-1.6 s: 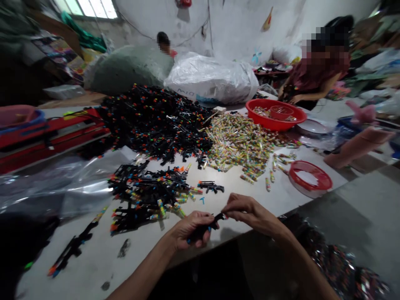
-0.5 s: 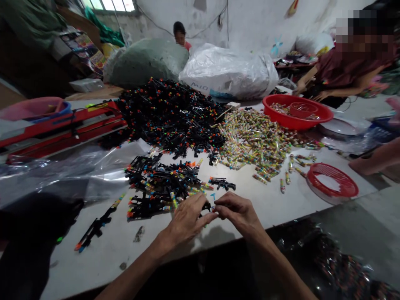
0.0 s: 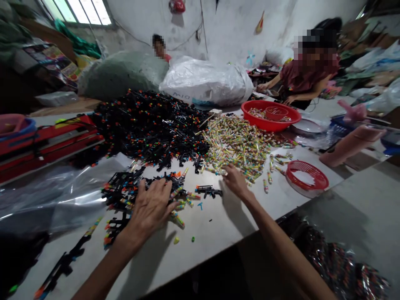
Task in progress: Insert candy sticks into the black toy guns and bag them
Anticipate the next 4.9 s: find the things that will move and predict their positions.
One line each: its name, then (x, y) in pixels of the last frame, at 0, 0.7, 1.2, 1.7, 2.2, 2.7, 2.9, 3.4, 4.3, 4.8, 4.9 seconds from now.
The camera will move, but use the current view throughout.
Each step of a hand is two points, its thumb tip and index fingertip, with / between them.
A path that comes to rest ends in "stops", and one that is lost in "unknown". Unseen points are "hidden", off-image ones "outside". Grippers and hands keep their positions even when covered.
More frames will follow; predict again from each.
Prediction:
black toy gun: (209, 191) (214, 201) (210, 211) (204, 220) (177, 209) hidden hidden hidden hidden hidden hidden
colorful candy stick: (224, 172) (228, 197) (223, 204) (220, 218) (197, 212) hidden hidden hidden hidden hidden hidden
black toy gun: hidden hidden hidden hidden hidden (200, 160) (203, 167) (199, 184) (196, 188) (183, 192) (173, 193)
colorful candy stick: hidden hidden hidden hidden hidden (221, 178) (223, 182) (215, 201) (213, 204) (201, 202) (199, 203)
left hand: (181, 198)/(179, 190) (215, 199)/(217, 202) (218, 213)/(219, 215) (214, 220)/(212, 225) (189, 209)/(190, 209) (204, 165)/(200, 163) (207, 172)/(204, 169) (212, 192)/(202, 184) (208, 193)/(198, 186) (190, 202)/(182, 191) (171, 197)/(158, 182)
right hand: (221, 178)/(217, 174) (230, 197)/(227, 194) (225, 206)/(221, 203) (222, 218)/(217, 220) (216, 189)/(213, 188) (223, 179)/(223, 180) (223, 182)/(223, 186) (216, 205)/(211, 201) (214, 208)/(210, 202) (201, 205)/(197, 202) (205, 188)/(204, 180)

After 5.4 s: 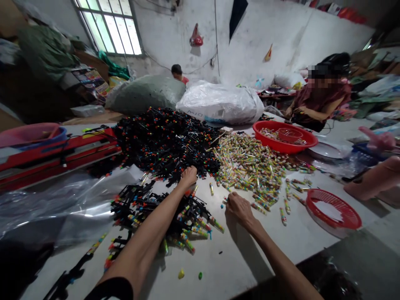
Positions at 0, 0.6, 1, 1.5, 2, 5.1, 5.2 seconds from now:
black toy gun: (189, 172) (214, 222) (203, 231) (204, 236) (194, 233) hidden hidden
colorful candy stick: (226, 199) (227, 211) (223, 247) (219, 251) (210, 243) hidden hidden
black perforated plastic rack: hidden hidden hidden hidden hidden (29, 284) (135, 281)
left hand: (200, 172)/(196, 169) (215, 228)/(216, 213) (211, 224)/(206, 223) (211, 222)/(203, 220) (201, 219)/(193, 219) outside/(23, 284) outside/(107, 293)
right hand: (232, 203)/(230, 204) (230, 208)/(232, 204) (223, 251)/(224, 243) (222, 257)/(219, 253) (218, 253)/(210, 248) (195, 236)/(201, 237) (195, 238)/(201, 238)

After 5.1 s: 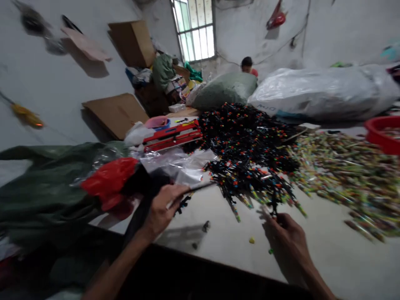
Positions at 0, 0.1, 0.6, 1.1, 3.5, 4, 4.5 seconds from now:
black perforated plastic rack: (197, 188) (227, 221) (228, 229) (229, 241) (237, 242) stops
black toy gun with candy stick: (274, 203) (274, 205) (238, 200) (224, 203) hidden hidden hidden
black toy gun with candy stick: hidden hidden hidden hidden (232, 201) (213, 210) hidden
left hand: (180, 197)/(185, 190) (200, 221)/(208, 219) (215, 223)/(214, 210) (213, 225)/(213, 216) (190, 204)/(196, 194) (215, 195)/(219, 185) (219, 202)/(225, 197)
right hand: (269, 217)/(273, 222) (268, 219)/(272, 223) (231, 219)/(234, 218) (212, 215)/(214, 216) (230, 218)/(230, 214) (220, 215)/(218, 215) (244, 219)/(243, 217)

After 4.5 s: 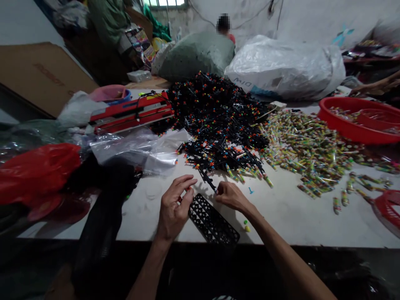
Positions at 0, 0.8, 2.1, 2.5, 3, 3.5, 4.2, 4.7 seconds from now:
black toy gun with candy stick: hidden hidden hidden hidden (216, 179) (206, 181) hidden hidden
left hand: (193, 189)/(200, 182) (191, 190)/(196, 181) (190, 195)/(197, 191) (193, 195)/(199, 189) (192, 195)/(199, 189) (192, 196)/(199, 189) (193, 195)/(200, 185) (200, 184)/(203, 169)
right hand: (219, 197)/(219, 195) (211, 195)/(208, 187) (198, 203)/(195, 194) (218, 181)/(214, 170) (213, 192)/(212, 190) (201, 194)/(200, 192) (198, 197)/(197, 196) (244, 173)/(243, 173)

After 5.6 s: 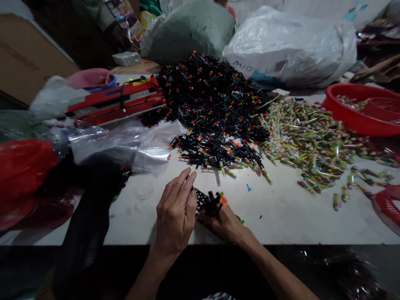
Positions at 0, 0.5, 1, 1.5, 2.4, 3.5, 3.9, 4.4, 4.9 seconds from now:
black toy gun with candy stick: hidden hidden (216, 160) (218, 176) hidden hidden hidden hidden hidden
black toy gun with candy stick: hidden hidden hidden hidden hidden (215, 183) (220, 206) (199, 215) hidden
left hand: (193, 193)/(198, 173) (194, 192)/(199, 172) (195, 201)/(198, 176) (194, 200)/(202, 179) (194, 198)/(202, 179) (196, 197)/(203, 176) (195, 200)/(202, 178) (199, 201)/(202, 177) (199, 199)/(203, 177)
right hand: (202, 217)/(202, 215) (201, 215)/(199, 215) (221, 169)/(224, 167) (222, 200)/(227, 197) (241, 169)/(238, 172) (227, 196)/(227, 193) (202, 217)/(202, 213) (201, 221)/(202, 219) (219, 172)/(216, 170)

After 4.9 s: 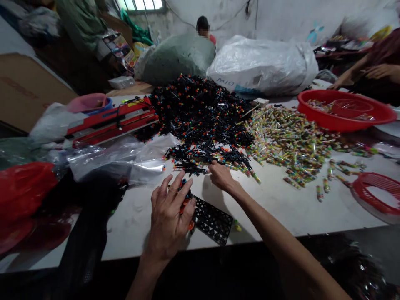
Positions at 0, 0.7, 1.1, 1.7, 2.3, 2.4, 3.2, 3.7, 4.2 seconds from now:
black toy gun with candy stick: hidden (210, 188) (210, 188) (209, 195) (206, 189) (203, 193) hidden hidden hidden
black toy gun with candy stick: hidden hidden hidden hidden hidden hidden (200, 175) (186, 191) hidden
right hand: (211, 178)/(209, 177) (205, 217)/(205, 211) (197, 226)/(192, 224) (223, 202)/(222, 203) (195, 210)/(198, 209) (197, 212)/(198, 211) (203, 196)/(205, 196) (199, 202)/(197, 197) (220, 210)/(216, 202)

